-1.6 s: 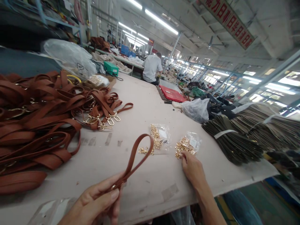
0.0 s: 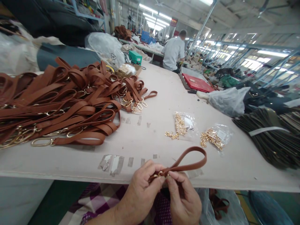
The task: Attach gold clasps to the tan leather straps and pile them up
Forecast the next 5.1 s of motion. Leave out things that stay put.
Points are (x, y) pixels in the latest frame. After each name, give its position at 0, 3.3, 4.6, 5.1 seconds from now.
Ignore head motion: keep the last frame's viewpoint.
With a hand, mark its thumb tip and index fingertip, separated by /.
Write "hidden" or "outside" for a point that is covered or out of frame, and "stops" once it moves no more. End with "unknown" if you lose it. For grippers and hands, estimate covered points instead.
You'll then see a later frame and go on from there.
tan leather strap: (176, 166) (159, 157) (171, 163) (168, 158)
left hand: (164, 176)/(171, 176) (153, 175)/(160, 172) (159, 183)/(172, 175) unknown
right hand: (170, 179)/(168, 176) (154, 179)/(152, 179) (165, 177)/(166, 179) (197, 149)/(195, 147)

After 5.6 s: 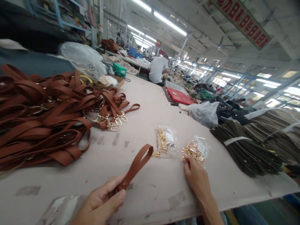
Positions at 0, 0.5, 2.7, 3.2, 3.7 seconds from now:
tan leather strap: (141, 185) (139, 179) hidden hidden hidden
right hand: (187, 164)/(185, 162) (140, 204)/(139, 208) unknown

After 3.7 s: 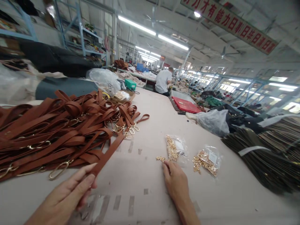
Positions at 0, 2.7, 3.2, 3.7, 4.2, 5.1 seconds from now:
tan leather strap: (104, 159) hidden (153, 178) (149, 177) (152, 179) (157, 187)
small gold rivet: hidden hidden hidden hidden (188, 176) (148, 201)
right hand: (166, 165)/(163, 165) (203, 172)/(202, 168) (204, 174)/(203, 174) (198, 172)/(196, 168) (189, 178)/(191, 176) (153, 206)/(152, 203)

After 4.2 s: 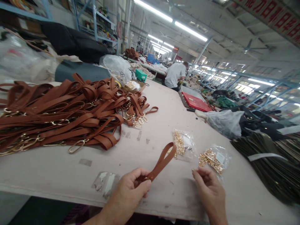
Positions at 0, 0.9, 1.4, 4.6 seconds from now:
tan leather strap: (159, 167) (165, 174) (164, 176) hidden
small gold rivet: (193, 170) (154, 185) (155, 188) hidden
left hand: (152, 182)/(154, 182) (154, 187)/(161, 186) (154, 190)/(161, 192) (82, 157)/(76, 162)
right hand: (194, 172)/(196, 171) (160, 189)/(159, 187) (161, 193)/(155, 190) (164, 152)/(162, 153)

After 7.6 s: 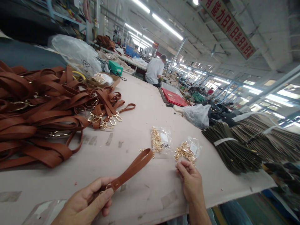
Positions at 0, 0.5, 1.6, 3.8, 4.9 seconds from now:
tan leather strap: (128, 173) (134, 185) (133, 196) hidden hidden
tan leather strap: hidden hidden hidden (7, 210) (100, 193)
bunch of tan leather straps: hidden hidden hidden (3, 186) (12, 180)
small gold rivet: (177, 164) (125, 203) hidden hidden hidden
left hand: (115, 186)/(117, 183) (116, 202)/(126, 199) (117, 215)/(120, 221) outside (76, 220)/(93, 186)
right hand: (179, 163)/(179, 164) (129, 207)/(132, 208) (130, 220)/(135, 212) unknown

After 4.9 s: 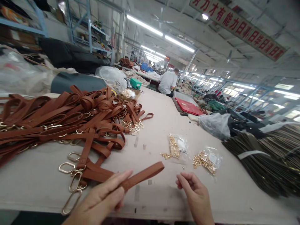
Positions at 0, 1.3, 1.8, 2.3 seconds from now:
tan leather strap: (139, 177) (171, 190) (163, 179) (157, 170)
left hand: (130, 188)/(133, 173) (157, 204)/(168, 200) unknown
right hand: (180, 176)/(179, 179) (165, 204)/(164, 204) (193, 173)/(192, 171) (196, 166)/(192, 164)

